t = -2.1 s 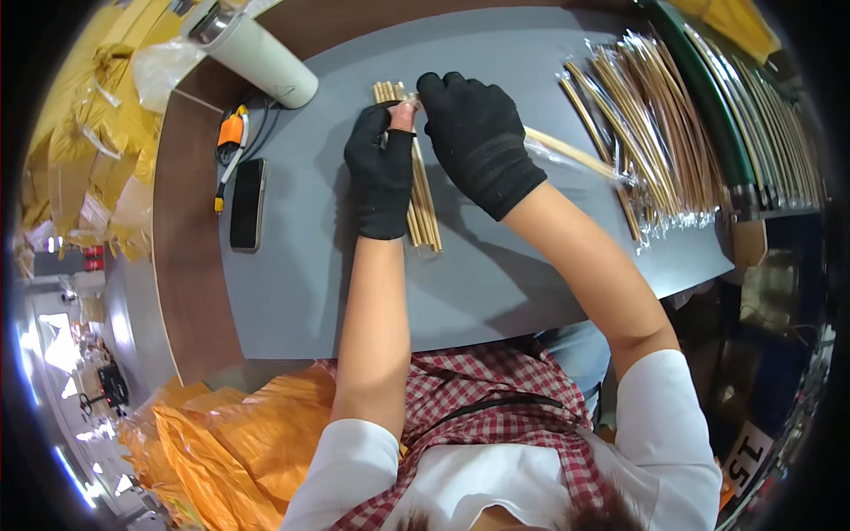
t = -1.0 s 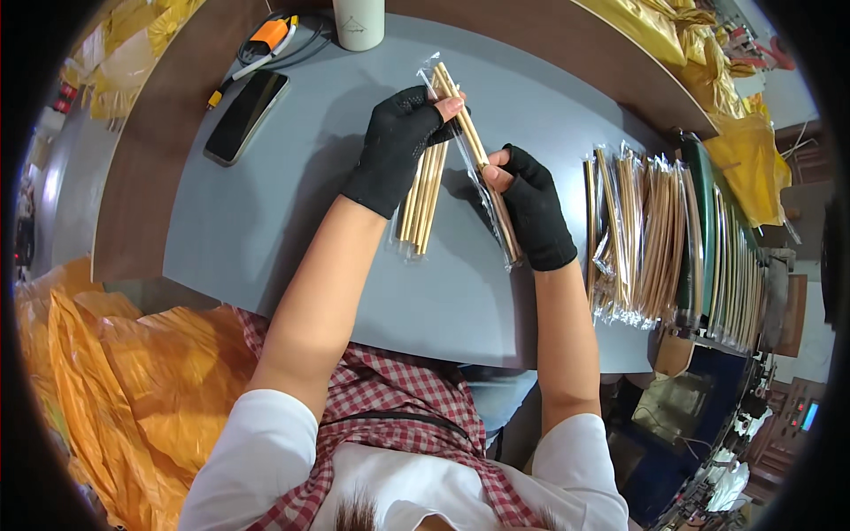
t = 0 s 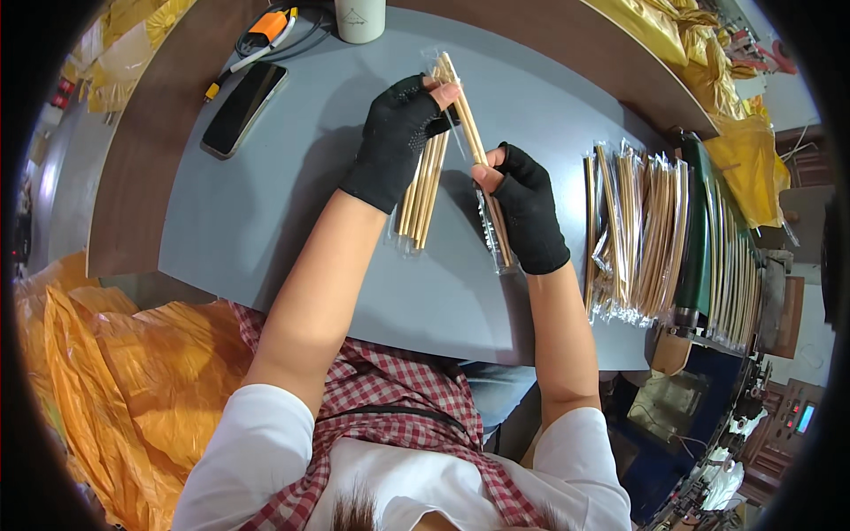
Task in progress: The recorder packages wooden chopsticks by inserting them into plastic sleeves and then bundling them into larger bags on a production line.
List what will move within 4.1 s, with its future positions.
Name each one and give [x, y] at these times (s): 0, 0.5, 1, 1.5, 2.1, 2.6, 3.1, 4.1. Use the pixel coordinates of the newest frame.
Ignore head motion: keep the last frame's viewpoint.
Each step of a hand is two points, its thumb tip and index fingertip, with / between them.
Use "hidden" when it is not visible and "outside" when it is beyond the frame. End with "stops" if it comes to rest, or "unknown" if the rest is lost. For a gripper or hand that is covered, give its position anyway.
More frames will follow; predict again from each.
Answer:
chopstick pair in clear sleeve: [478, 153] [468, 153] [492, 162] [473, 166] [445, 163] [449, 164] [445, 163] [432, 140]
left hand: [453, 89]/[453, 93] [455, 91]/[454, 96] [446, 116]/[429, 97] [447, 129]/[428, 111] [442, 117]/[426, 107] [422, 140]/[428, 117] [418, 148]/[428, 121] [405, 138]/[386, 120]
right hand: [478, 168]/[483, 174] [464, 183]/[470, 186] [484, 164]/[496, 151] [479, 164]/[486, 151] [450, 177]/[451, 149] [446, 183]/[453, 155] [440, 186]/[448, 160] [425, 189]/[438, 162]

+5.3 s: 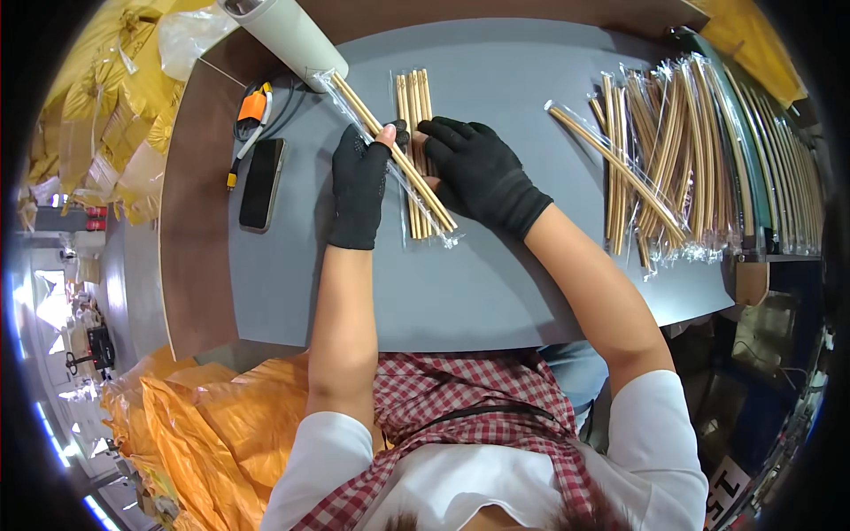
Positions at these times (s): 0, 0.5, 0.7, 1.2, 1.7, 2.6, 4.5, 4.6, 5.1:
chopstick pair in clear sleeve: [394, 150] [396, 152] [396, 151] [398, 153] [394, 131] [434, 149] [390, 169] [393, 168] [375, 166]
left hand: [392, 128]/[392, 133] [395, 128]/[396, 127] [394, 127]/[394, 126] [392, 127]/[397, 126] [379, 117]/[388, 121] [420, 126]/[415, 129] [382, 135]/[361, 116] [389, 147]/[367, 145] [368, 145]/[352, 153]
right hand: [433, 181]/[425, 143] [440, 170]/[431, 141] [442, 170]/[433, 146] [437, 179]/[436, 160] [426, 173]/[436, 170] [453, 171]/[453, 168] [435, 199]/[423, 159] [429, 206]/[419, 166] [424, 212]/[417, 168]

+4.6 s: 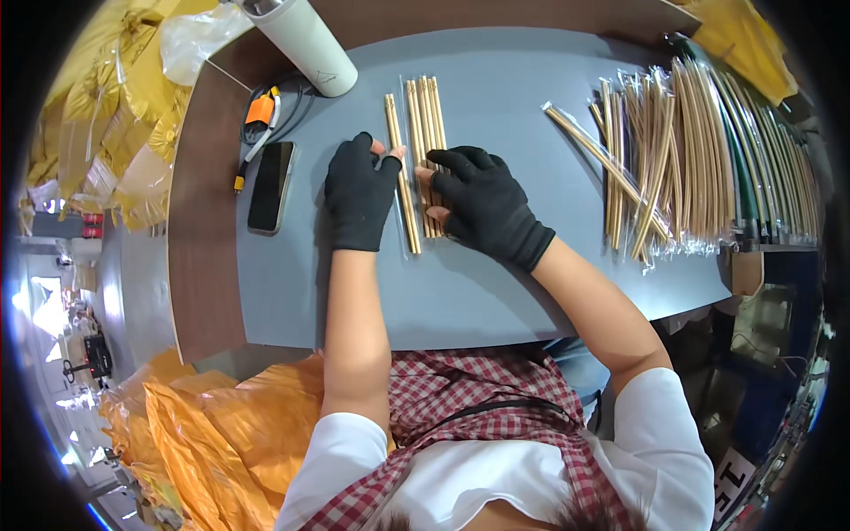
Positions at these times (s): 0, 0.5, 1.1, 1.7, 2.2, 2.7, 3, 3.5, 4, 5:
chopstick pair in clear sleeve: [401, 173] [383, 171] [389, 171] [387, 168] [403, 162] [404, 158] [411, 157] stops
left hand: [397, 151]/[375, 150] [375, 150]/[359, 158] [374, 150]/[361, 156] [391, 150]/[374, 159] [402, 144]/[401, 128] [415, 147]/[413, 126] [423, 151]/[416, 127] [432, 154]/[428, 128] [414, 136]/[407, 119] [626, 135]/[554, 103]
right hand: [438, 209]/[428, 170] [433, 215]/[426, 172] [424, 225]/[421, 177] [423, 224]/[422, 173] [425, 224]/[423, 172] [433, 201]/[437, 153] [443, 188]/[446, 149] [462, 180]/[459, 153] [611, 153]/[615, 146] [674, 182]/[674, 186]

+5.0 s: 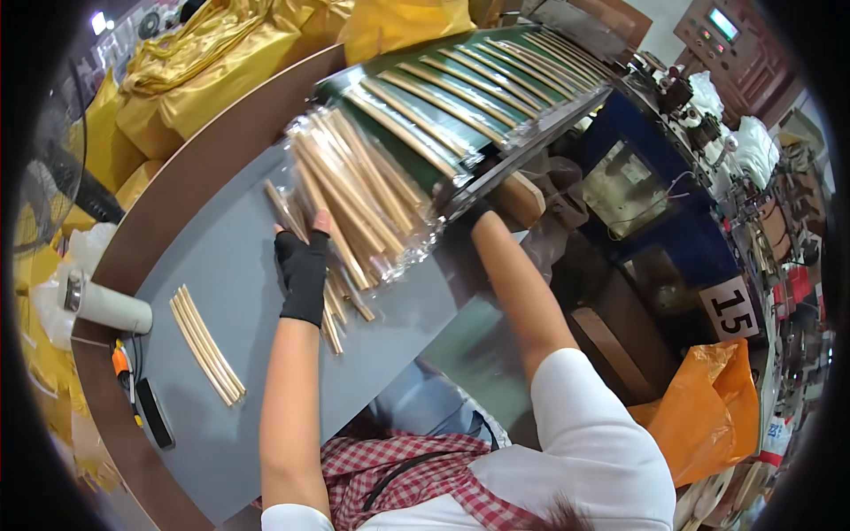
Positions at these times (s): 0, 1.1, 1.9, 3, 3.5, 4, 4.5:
large bundle of sleeved chopsticks: [356, 196] [310, 272] [334, 398] [322, 359] [282, 477] hidden outside
left hand: [322, 213]/[276, 227] [253, 282]/[243, 295] [315, 416]/[314, 389] [290, 379]/[278, 343] [283, 483]/[252, 449] unknown
right hand: [429, 188]/[432, 190] [327, 175]/[367, 167] [354, 379]/[342, 372] [340, 348]/[323, 338] [298, 479]/[297, 453] unknown

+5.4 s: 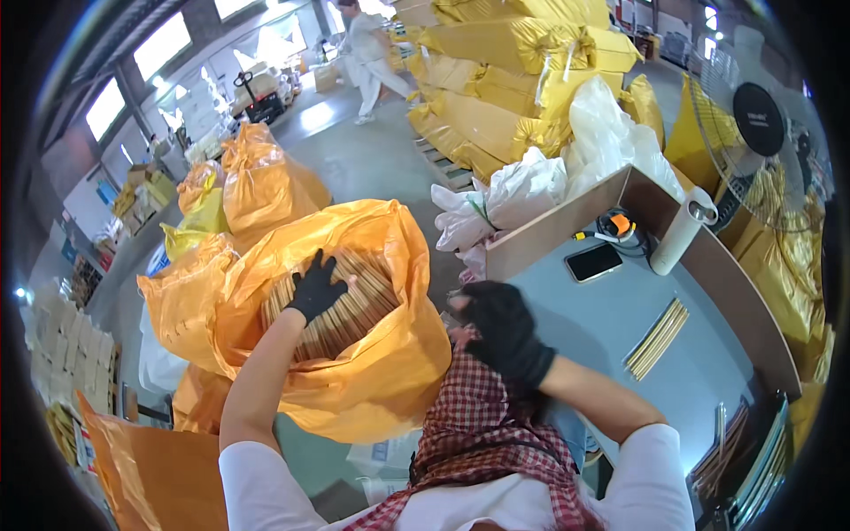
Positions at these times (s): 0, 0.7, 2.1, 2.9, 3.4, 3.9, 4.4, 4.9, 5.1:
large bundle of sleeved chopsticks: [325, 308] [367, 325] hidden hidden hidden hidden hidden hidden hidden
chopstick pair in clear sleeve: hidden hidden [733, 402] [688, 377] [687, 384] stops
left hand: [353, 286]/[333, 256] [612, 406]/[635, 389] [693, 388]/[690, 386] [695, 371]/[692, 373] [692, 378]/[690, 378] stops
right hand: [464, 331]/[462, 301] [705, 349]/[713, 351] [735, 391]/[737, 392] [709, 363]/[706, 363] stops

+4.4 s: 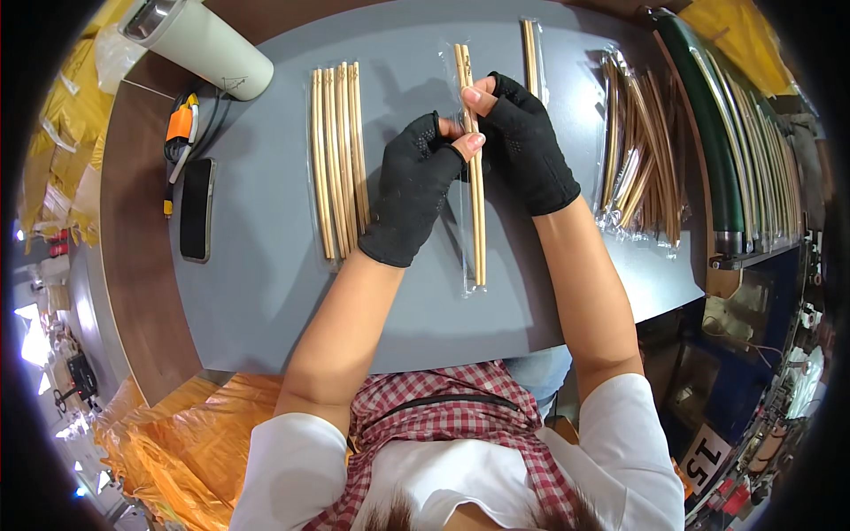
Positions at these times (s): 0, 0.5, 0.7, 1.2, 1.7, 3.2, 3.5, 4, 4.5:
chopstick pair in clear sleeve: [474, 162] [474, 162] [474, 161] [470, 163] [466, 162] [403, 159] [383, 149] [375, 151] [370, 153]
left hand: [475, 135]/[470, 140] [473, 135]/[473, 139] [471, 137]/[472, 137] [474, 136]/[470, 139] [465, 130]/[467, 131] [350, 150]/[339, 115] [354, 145]/[343, 116] [359, 146]/[346, 121] [324, 146]/[316, 132]
right hand: [472, 89]/[472, 101] [471, 90]/[468, 98] [469, 91]/[464, 98] [465, 98]/[467, 103] [474, 93]/[466, 103] [388, 146]/[378, 119] [386, 133]/[373, 115] [389, 139]/[371, 127] [371, 156]/[348, 120]

